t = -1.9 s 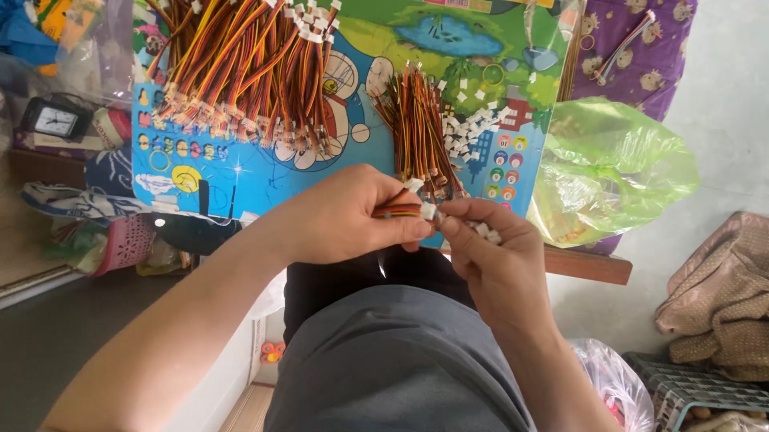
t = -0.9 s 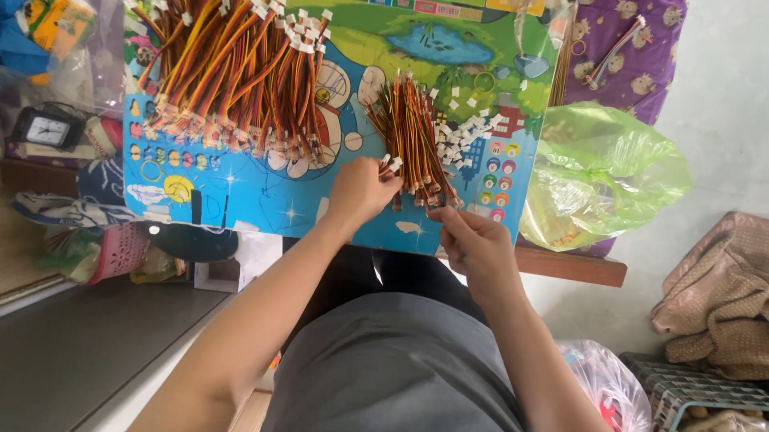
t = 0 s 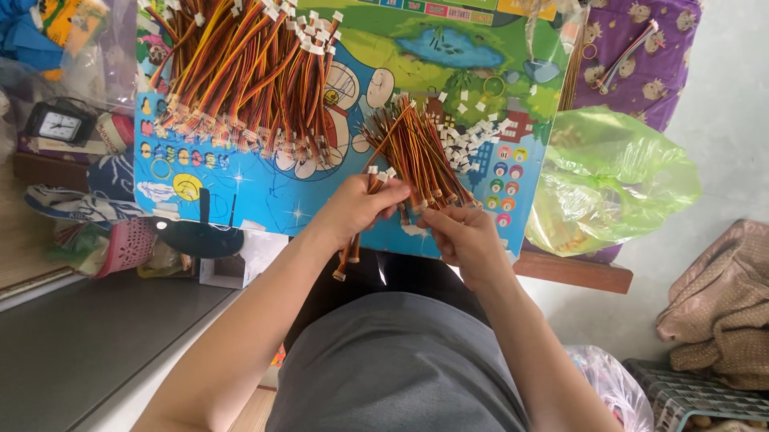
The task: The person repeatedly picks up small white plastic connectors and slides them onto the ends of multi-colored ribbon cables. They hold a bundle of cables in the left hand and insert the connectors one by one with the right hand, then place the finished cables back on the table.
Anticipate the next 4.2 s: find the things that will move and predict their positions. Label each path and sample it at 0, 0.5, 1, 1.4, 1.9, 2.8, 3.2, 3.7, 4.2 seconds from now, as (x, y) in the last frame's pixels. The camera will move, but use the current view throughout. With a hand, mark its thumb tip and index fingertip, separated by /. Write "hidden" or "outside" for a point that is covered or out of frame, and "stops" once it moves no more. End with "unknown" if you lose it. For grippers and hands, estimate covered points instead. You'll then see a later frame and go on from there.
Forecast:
bundle of ribbon cables with white connectors: (364, 210) (359, 159) (334, 179) (329, 204) (327, 207) (351, 250) (375, 257) (364, 244) (362, 249)
handful of small white connectors: hidden hidden hidden hidden (435, 256) hidden hidden (473, 289) (481, 291)
red, yellow and black ribbon cable: (387, 138) (399, 136) (382, 167) (394, 139) (379, 181) (356, 316) (401, 263) (403, 258) (415, 274)
left hand: (411, 187)/(408, 194) (392, 170)/(376, 182) (374, 202)/(361, 210) (384, 199)/(393, 201) (382, 179)/(390, 186) (429, 276)/(417, 292) (424, 250)/(429, 262) (412, 254)/(416, 269) (421, 278)/(420, 291)
right hand: (426, 211)/(424, 225) (414, 200)/(403, 202) (427, 171)/(417, 169) (393, 218)/(377, 230) (389, 247)/(388, 251) (435, 234)/(405, 239) (443, 217)/(433, 225) (448, 246)/(432, 216) (459, 244)/(441, 229)

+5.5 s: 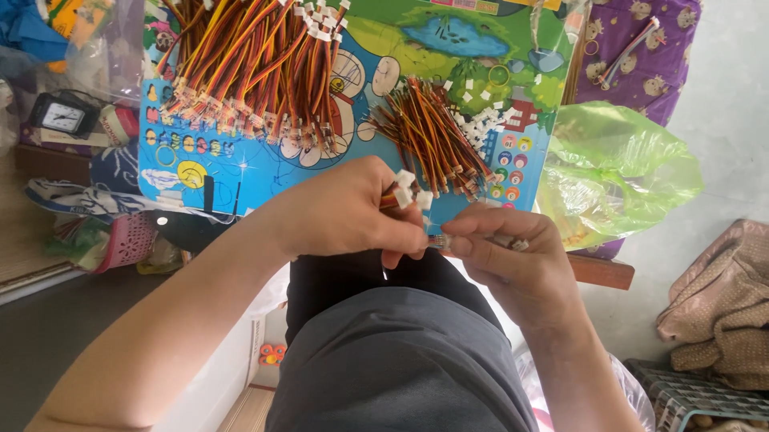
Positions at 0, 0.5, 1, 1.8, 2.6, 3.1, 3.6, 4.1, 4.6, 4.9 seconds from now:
bundle of ribbon cables with white connectors: (392, 200) (396, 198) (390, 199) (395, 206) (399, 207) (392, 195) (394, 179) (389, 174) (378, 188) (384, 194)
handful of small white connectors: (514, 242) (496, 238) (491, 237) (484, 230) (472, 237) (479, 228) hidden hidden hidden hidden
red, yellow and black ribbon cable: (428, 241) (427, 233) (428, 219) (429, 215) (424, 221) (419, 209) hidden hidden hidden hidden
red, yellow and black ribbon cable: hidden hidden hidden hidden hidden hidden hidden (427, 151) (452, 163) (440, 154)
left hand: (427, 250)/(412, 262) (428, 245)/(408, 258) (420, 226)/(404, 243) (414, 219)/(400, 232) (419, 223)/(383, 229) (411, 206)/(403, 228) (413, 185)/(394, 196) (421, 175)/(406, 183) (421, 151)/(430, 167) (443, 167)/(441, 171)
right hand: (453, 247)/(450, 228) (447, 240)/(443, 224) (444, 225)/(444, 210) (444, 216)/(443, 205) (432, 224)/(433, 213) (439, 212)/(436, 203) (433, 201)/(429, 196) (420, 180)/(415, 184) (456, 205)/(451, 214) (432, 213)/(433, 219)

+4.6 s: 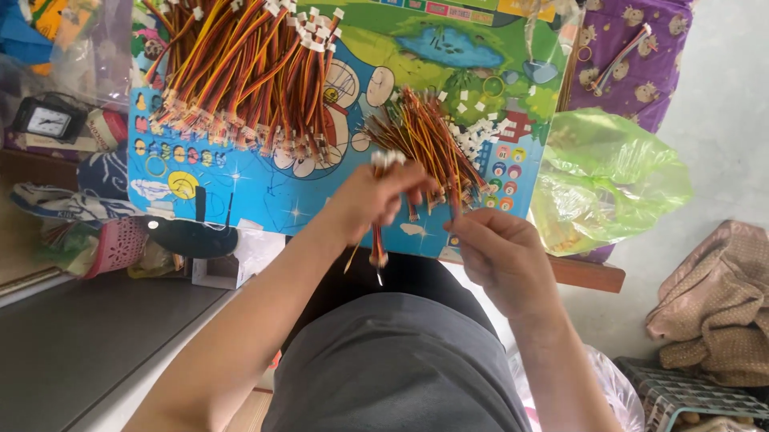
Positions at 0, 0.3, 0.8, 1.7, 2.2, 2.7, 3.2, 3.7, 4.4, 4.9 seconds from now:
bundle of ribbon cables with white connectors: (380, 204) (387, 215) (376, 204) (390, 225) (393, 226) (397, 229) (398, 228) (400, 224) stops
handful of small white connectors: hidden hidden hidden (491, 270) (501, 288) (506, 262) (501, 262) (503, 267) (499, 263) (492, 255)
red, yellow and black ribbon cable: (454, 182) (443, 173) (432, 191) (373, 275) (372, 276) (370, 272) (368, 272) (369, 267) (367, 269) (438, 242)
left hand: (424, 168)/(432, 183) (446, 190)/(444, 193) (441, 185)/(444, 192) (444, 249)/(432, 266) (448, 261)/(425, 279) (439, 274)/(425, 282) (438, 279)/(421, 287) (436, 276)/(420, 284) (434, 280)/(425, 286) (427, 243)/(407, 268)
right hand: (458, 224)/(453, 233) (434, 232)/(435, 237) (424, 270)/(425, 275) (471, 231)/(452, 193) (474, 249)/(458, 223) (467, 259)/(454, 242) (464, 265)/(456, 249) (461, 270)/(461, 255) (459, 270)/(459, 255) (455, 246)/(457, 231)

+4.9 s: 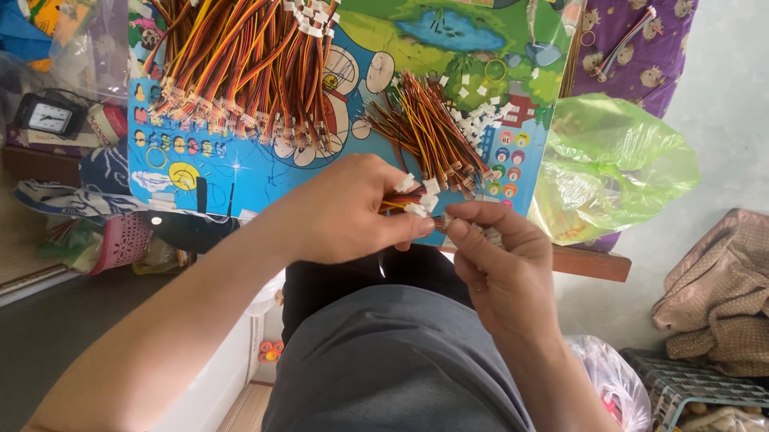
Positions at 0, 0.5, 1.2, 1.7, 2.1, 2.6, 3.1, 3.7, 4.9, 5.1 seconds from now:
bundle of ribbon cables with white connectors: (400, 202) (401, 201) (396, 197) (397, 208) (392, 199) (397, 199) (353, 200) (390, 207) (409, 219) (403, 213)
handful of small white connectors: (490, 234) (479, 231) (474, 227) (462, 235) (468, 231) (463, 233) hidden hidden hidden hidden
red, yellow and black ribbon cable: (435, 222) (429, 218) (427, 214) (419, 222) (426, 212) (422, 213) hidden hidden hidden hidden
red, yellow and black ribbon cable: hidden hidden hidden hidden hidden hidden hidden (448, 155) (408, 278) (394, 267)
left hand: (423, 221)/(403, 247) (415, 213)/(391, 232) (420, 207)/(399, 225) (408, 219)/(382, 231) (423, 212)/(398, 229) (420, 204)/(390, 222) (394, 165)/(388, 185) (451, 206)/(433, 216) (466, 230)/(448, 250) (457, 235)/(441, 252)
right hand: (452, 226)/(454, 212) (443, 222)/(444, 211) (440, 218)/(439, 205) (429, 224)/(429, 212) (436, 216)/(435, 206) (431, 218)/(430, 208) (436, 195)/(438, 197) (452, 217)/(452, 222) (484, 198)/(456, 208) (474, 203)/(454, 203)

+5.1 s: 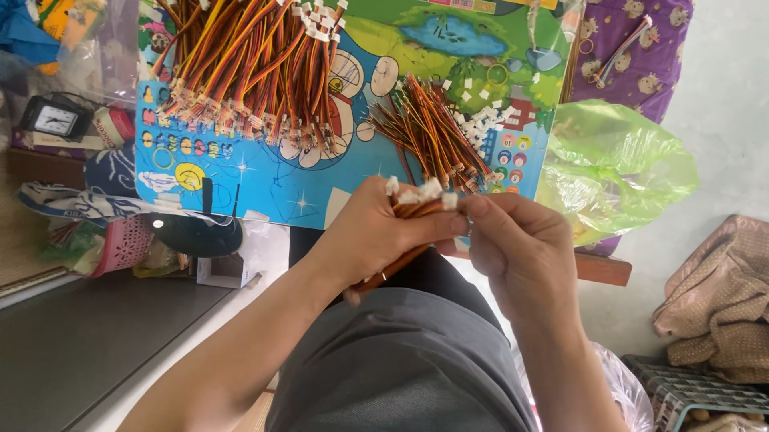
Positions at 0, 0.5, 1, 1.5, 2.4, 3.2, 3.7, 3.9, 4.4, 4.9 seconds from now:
bundle of ribbon cables with white connectors: (411, 209) (398, 219) (385, 210) (393, 222) (400, 207) (404, 201) (405, 195) (408, 195) stops
handful of small white connectors: hidden (481, 222) (479, 221) (469, 239) (494, 241) (480, 236) (484, 234) (486, 229) (487, 227) (491, 224)
red, yellow and black ribbon cable: (401, 262) (416, 241) (381, 245) (383, 256) (375, 245) (426, 234) (430, 220) (436, 213) stops
left hand: (463, 229)/(447, 247) (447, 239)/(437, 255) (441, 231)/(425, 251) (445, 263)/(424, 273) (431, 251)/(427, 254) (417, 240)/(409, 249) (424, 223)/(408, 239) (425, 216)/(411, 242) (425, 210)/(414, 235) (431, 209)/(421, 236)
right hand: (479, 200)/(459, 200) (461, 207)/(450, 195) (447, 227)/(440, 224) (439, 240)/(428, 216) (459, 250)/(455, 230) (445, 246)/(448, 231) (441, 230)/(446, 220) (446, 220)/(448, 213) (445, 221)/(449, 213) (452, 212)/(452, 207)

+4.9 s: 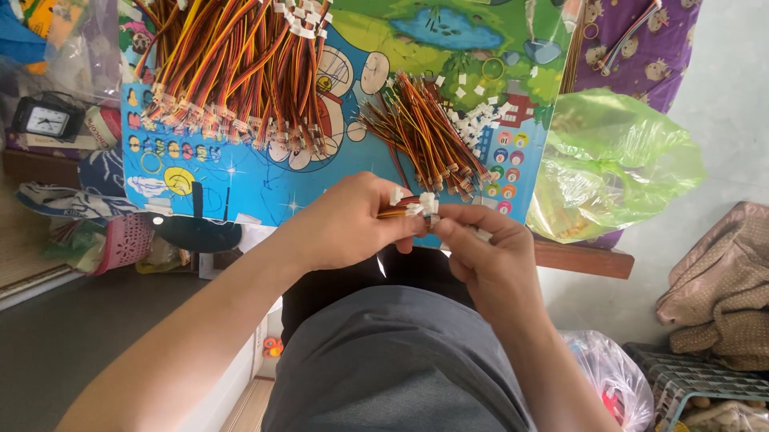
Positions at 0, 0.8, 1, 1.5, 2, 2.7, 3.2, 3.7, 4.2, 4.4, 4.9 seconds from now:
bundle of ribbon cables with white connectors: (399, 209) (403, 195) (403, 209) (390, 199) (382, 181) (393, 206) (381, 212) (389, 222) (393, 218) (396, 218) (408, 218)
handful of small white connectors: (481, 234) hidden hidden hidden hidden hidden (487, 253) (492, 250) stops
red, yellow and black ribbon cable: hidden (475, 153) (454, 140) (447, 135) (400, 254) (375, 267) (398, 243) (378, 263) (379, 256) (379, 257) (431, 253)
left hand: (417, 224)/(407, 251) (450, 192)/(432, 216) (461, 188)/(462, 200) (458, 198)/(444, 195) (459, 190)/(446, 205) (458, 214)/(433, 248) (432, 223)/(413, 256) (441, 260)/(425, 272) (434, 265)/(421, 276) (433, 271)/(423, 276) (432, 254)/(415, 267)
right hand: (441, 222)/(441, 216) (494, 180)/(479, 185) (459, 210)/(463, 219) (442, 228)/(441, 231) (475, 199)/(453, 207) (464, 193)/(446, 188) (474, 206)/(465, 206) (451, 227)/(440, 223) (458, 251)/(449, 228) (458, 259)/(453, 235) (445, 251)/(448, 234)

